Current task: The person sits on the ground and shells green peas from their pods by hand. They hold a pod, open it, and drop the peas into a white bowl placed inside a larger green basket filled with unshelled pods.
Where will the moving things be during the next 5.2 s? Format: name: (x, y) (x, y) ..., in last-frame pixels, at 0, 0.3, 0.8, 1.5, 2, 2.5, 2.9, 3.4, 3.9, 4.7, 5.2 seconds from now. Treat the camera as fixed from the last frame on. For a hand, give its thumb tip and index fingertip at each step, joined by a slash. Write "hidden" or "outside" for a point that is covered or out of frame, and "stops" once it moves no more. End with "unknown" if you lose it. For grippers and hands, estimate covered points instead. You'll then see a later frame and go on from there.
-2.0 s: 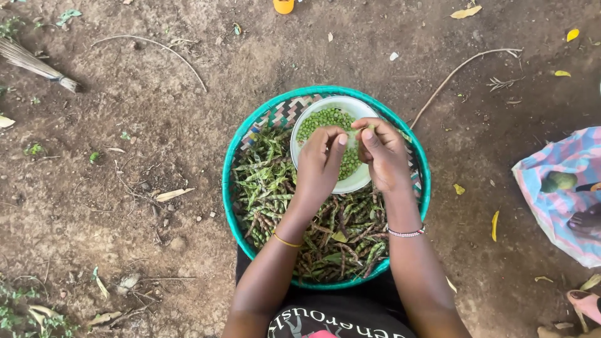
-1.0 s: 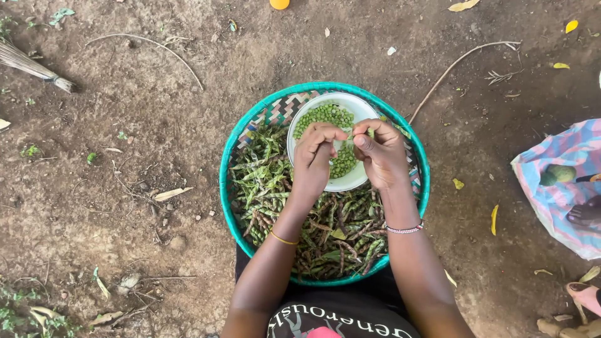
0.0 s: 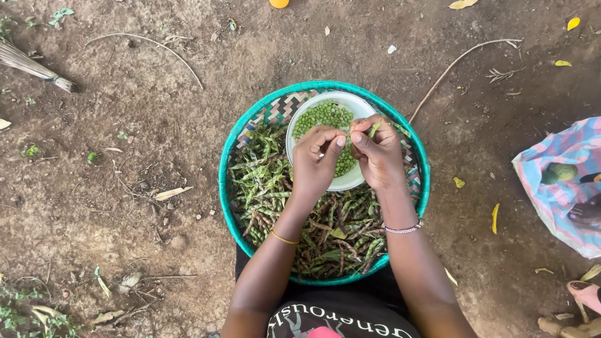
green pea pod: (349, 134) (350, 135) (345, 135) (345, 149) (342, 139) (349, 145) hidden hidden hidden hidden hidden
left hand: (342, 135)/(348, 133) (343, 134)/(348, 131) (339, 133)/(343, 139) (338, 145)/(333, 156) (332, 130)/(342, 152) (301, 128)/(318, 131) (277, 131)/(282, 130) (313, 139)/(317, 131) (347, 133)/(355, 149) (339, 132)/(352, 153) (347, 133)/(355, 146)
right hand: (351, 133)/(359, 131) (352, 130)/(359, 128) (347, 130)/(346, 128) (344, 144)/(342, 144) (348, 133)/(345, 134) (336, 141)/(335, 138) (377, 128)/(363, 123) (376, 120)/(359, 125) (361, 126)/(353, 127) (353, 134)/(348, 129) (350, 135)/(349, 134)

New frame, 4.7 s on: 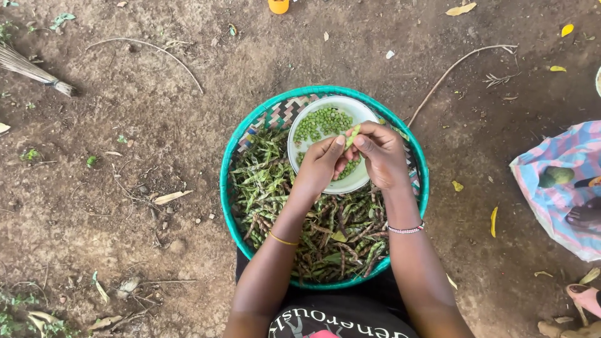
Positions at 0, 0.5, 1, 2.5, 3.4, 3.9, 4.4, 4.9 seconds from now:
green pea pod: (352, 137) (351, 140) (354, 147) (350, 138) (342, 137) (339, 140) (345, 139) (348, 136)
left hand: (339, 136)/(353, 157) (348, 137)/(356, 150) (346, 141)/(352, 161) (334, 135)/(343, 154) (326, 132)/(333, 149) (326, 129)/(331, 140) (334, 130)/(335, 136) (342, 131)/(347, 138)
right hand: (353, 137)/(349, 133) (351, 139)/(350, 138) (358, 144)/(355, 141) (345, 144)/(344, 134) (343, 139)/(336, 129) (344, 140)/(343, 134) (338, 147)/(344, 136) (353, 130)/(346, 129)

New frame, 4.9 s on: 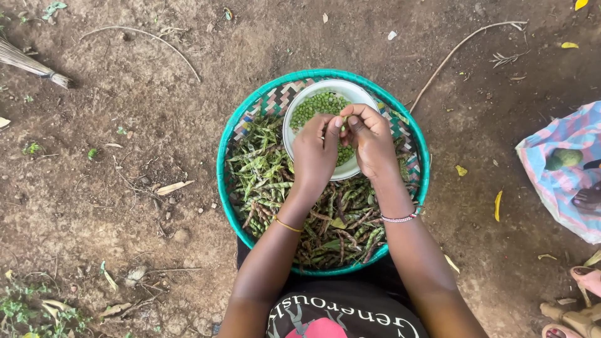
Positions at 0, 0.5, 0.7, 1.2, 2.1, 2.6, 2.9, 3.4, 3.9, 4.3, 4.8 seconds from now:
green pea pod: (344, 121) (337, 120) (333, 117) (330, 116) (317, 115) (347, 119) (349, 120) (348, 122) (340, 127) (340, 132) (349, 122)
left hand: (336, 116)/(342, 124) (322, 113)/(329, 117) (319, 113)/(330, 117) (313, 111)/(324, 115) (299, 111)/(313, 112) (336, 117)/(341, 127) (334, 116)/(343, 133) (330, 113)/(344, 138) (319, 117)/(330, 132) (319, 114)/(332, 132) (336, 121)/(332, 125)
right hand: (349, 116)/(342, 114) (337, 127)/(343, 122) (333, 122)/(334, 129) (334, 125)/(334, 129) (325, 129)/(332, 125) (342, 119)/(339, 115) (346, 120)/(341, 121) (350, 118)/(344, 121) (338, 121)/(333, 132) (344, 127)/(341, 141) (352, 115)/(347, 124)

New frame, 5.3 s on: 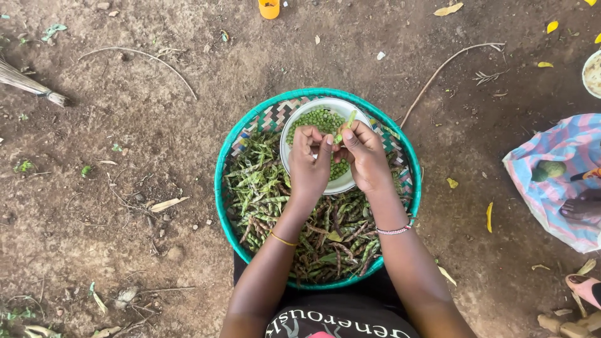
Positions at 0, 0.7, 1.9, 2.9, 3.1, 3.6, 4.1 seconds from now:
green pea pod: (343, 132) (337, 138) (329, 140) (332, 140) (332, 140) (328, 137) hidden
left hand: (325, 136)/(319, 139) (317, 134)/(317, 131) (321, 131)/(312, 132) (320, 135)/(319, 131) (319, 135)/(319, 131) (312, 132)/(314, 128) (341, 138)/(341, 128)
right hand: (344, 130)/(340, 138) (335, 141)/(341, 135) (328, 135)/(328, 136) (337, 133)/(329, 135) (335, 133)/(328, 133) (342, 130)/(331, 130) (324, 145)/(322, 145)

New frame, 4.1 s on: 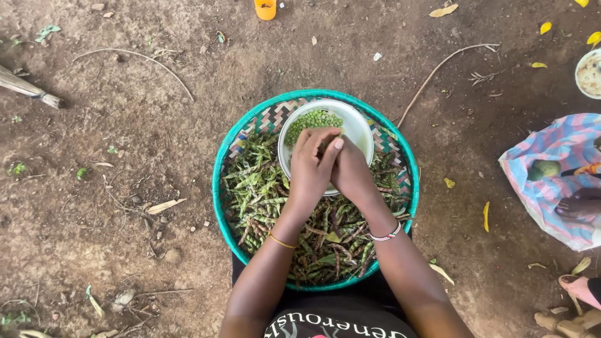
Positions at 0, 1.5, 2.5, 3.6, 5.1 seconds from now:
green pea pod: hidden hidden (322, 267) hidden (330, 140)
left hand: (339, 140)/(339, 130) (268, 179)/(266, 168) (253, 180)/(260, 173) (300, 234)/(290, 236) (329, 133)/(329, 130)
right hand: (322, 147)/(320, 147) (378, 246)/(367, 249) (316, 270)/(321, 264) (350, 243)/(348, 226) (331, 142)/(332, 149)

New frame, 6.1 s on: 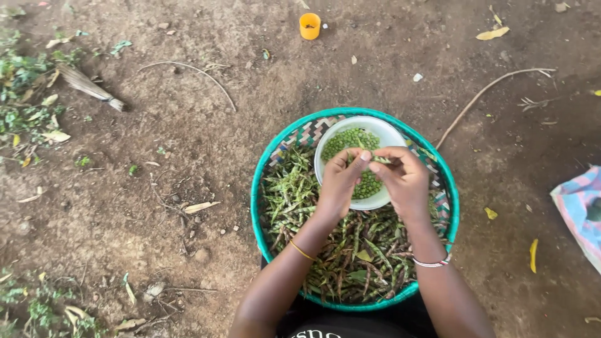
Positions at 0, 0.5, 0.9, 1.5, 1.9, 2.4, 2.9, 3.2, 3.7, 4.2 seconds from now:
left hand: (369, 153)/(368, 155) (373, 171)/(372, 159) (378, 170)/(378, 164) (375, 172)/(379, 171) (373, 166)/(374, 162) (353, 153)/(359, 156) (367, 156)/(372, 157) (355, 153)/(363, 154) (376, 166)/(368, 162) (375, 166)/(372, 161)
right hand: (369, 164)/(377, 153) (385, 157)/(386, 157) (377, 160)/(381, 162) (385, 156)/(376, 165) (374, 161)/(378, 156) (387, 154)/(386, 149) (380, 158)/(374, 150) (374, 164)/(369, 153) (376, 159)/(373, 158) (391, 150)/(391, 155)

